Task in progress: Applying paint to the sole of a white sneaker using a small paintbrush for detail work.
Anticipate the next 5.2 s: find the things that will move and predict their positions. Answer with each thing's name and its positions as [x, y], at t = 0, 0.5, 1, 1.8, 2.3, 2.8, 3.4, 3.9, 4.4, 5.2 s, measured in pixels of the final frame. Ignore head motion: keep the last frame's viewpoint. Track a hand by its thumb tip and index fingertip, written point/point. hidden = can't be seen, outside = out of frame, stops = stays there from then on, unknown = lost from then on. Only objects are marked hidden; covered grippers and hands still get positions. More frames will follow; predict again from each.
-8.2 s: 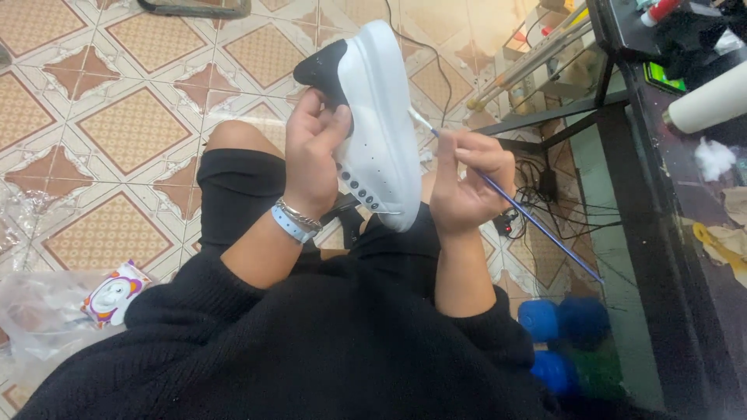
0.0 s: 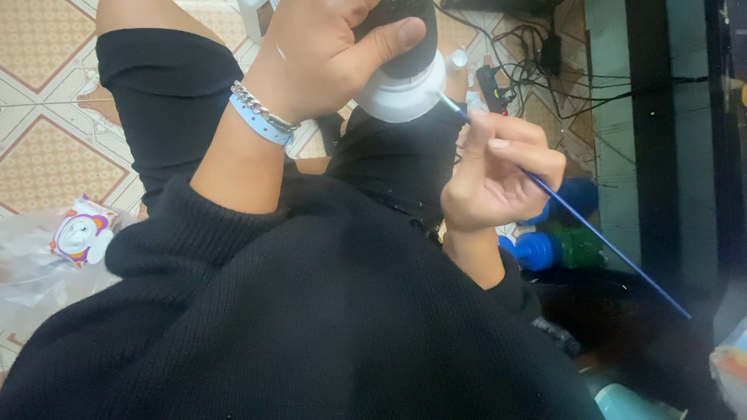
white sneaker with black heel: hidden [406, 66] [406, 70] hidden hidden [399, 69] [396, 64] [392, 59] [401, 62] [362, 45]
thin blue paintbrush: [563, 204] [564, 185] [562, 187] [565, 212] [532, 215] [565, 189] [569, 196] [568, 187] [538, 217] [526, 173]
right hand: [478, 119]/[500, 148] [486, 120]/[507, 144] [485, 127]/[510, 152] [482, 123]/[503, 160] [449, 135]/[470, 159] [485, 122]/[510, 154] [465, 121]/[493, 155] [481, 106]/[503, 136] [502, 195]/[451, 157] [455, 129]/[480, 145]

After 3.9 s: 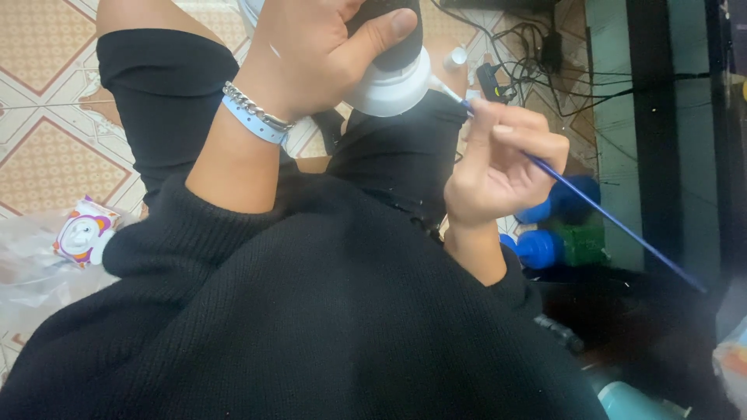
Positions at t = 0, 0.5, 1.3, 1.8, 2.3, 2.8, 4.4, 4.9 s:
white sneaker with black heel: [391, 58] [399, 61] [361, 44] [350, 24] [333, 13] [318, 3] hidden [380, 74]
thin blue paintbrush: [567, 184] [537, 214] [525, 171] [619, 162] [596, 122] [579, 101] [569, 83] [544, 148]
left hand: [405, 17]/[372, 22] [416, 30]/[371, 41] [369, 2]/outside outside unknown
right hand: [480, 104]/[501, 135] [501, 193]/[450, 156] [454, 128]/[479, 143] [562, 110]/[574, 121] [568, 86]/[622, 81] [522, 69]/[558, 49] [519, 52]/[541, 34] [467, 105]/[485, 120]

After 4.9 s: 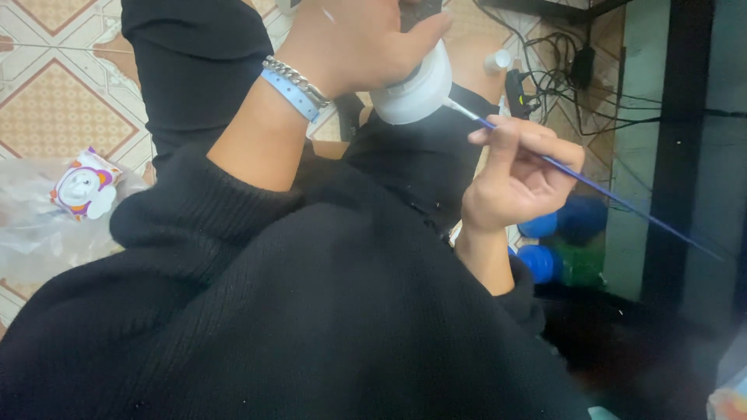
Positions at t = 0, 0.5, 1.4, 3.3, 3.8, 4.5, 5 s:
white sneaker with black heel: [416, 72] [414, 79] [410, 73] hidden [403, 93] [402, 95] [390, 62]
thin blue paintbrush: [581, 178] [558, 205] [532, 234] [553, 226] [567, 220] [549, 228] [632, 131]
right hand: [506, 121]/[523, 139] [472, 131]/[493, 156] [457, 148]/[475, 169] [462, 144]/[481, 169] [457, 146]/[481, 169] [456, 136]/[471, 158] [578, 82]/[606, 74]

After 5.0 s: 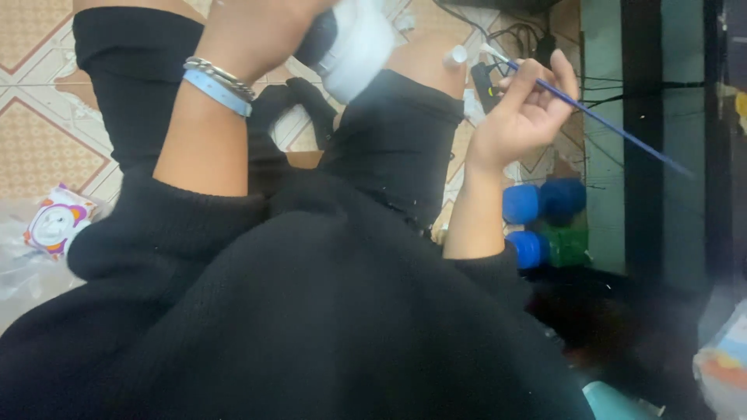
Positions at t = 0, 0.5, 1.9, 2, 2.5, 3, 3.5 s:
white sneaker with black heel: [350, 68] [336, 39] [374, 53] [377, 56] [386, 62] stops
thin blue paintbrush: [586, 111] [553, 66] [551, 103] [529, 121] [521, 144] [510, 157] [503, 161]
right hand: [531, 70]/[555, 60] [491, 51]/[500, 33] [500, 82]/[518, 77] [477, 95]/[484, 101] [427, 103]/[447, 116] [404, 119]/[427, 132] [420, 119]/[442, 138]

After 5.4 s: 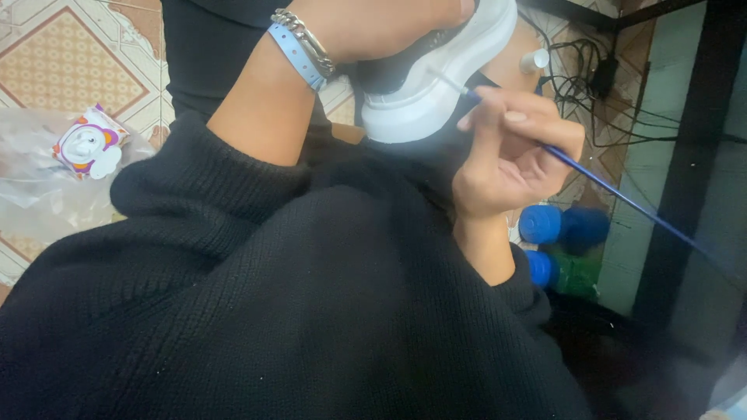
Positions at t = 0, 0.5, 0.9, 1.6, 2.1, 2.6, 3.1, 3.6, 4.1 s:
white sneaker with black heel: [432, 68] [434, 70] [436, 70] [439, 66] [434, 63] [440, 60] [447, 46] [440, 42] [434, 38]
thin blue paintbrush: [574, 165] [580, 161] [589, 163] [587, 175] [569, 183] [583, 170] [604, 158] [670, 127] [651, 90]
left hand: [456, 9]/[435, 22] [462, 13]/[439, 27] [462, 13]/[443, 24] [461, 8]/[432, 23] [456, 5]/[432, 17] [448, 5]/[436, 15] outside unknown
right hand: [484, 104]/[510, 126] [490, 97]/[513, 120] [503, 96]/[525, 119] [497, 106]/[516, 129] [475, 111]/[500, 135] [492, 107]/[516, 130] [533, 92]/[549, 113] [602, 81]/[661, 69] [580, 61]/[618, 43]

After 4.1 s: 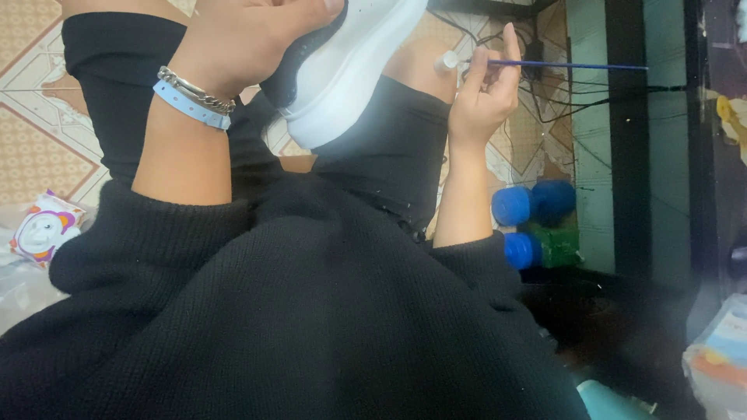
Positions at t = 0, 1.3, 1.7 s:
white sneaker with black heel: [341, 61] hidden [355, 72]
thin blue paintbrush: [551, 64] [515, 114] [511, 117]
right hand: [484, 52]/[511, 30] [432, 87]/[442, 93] [435, 88]/[441, 93]

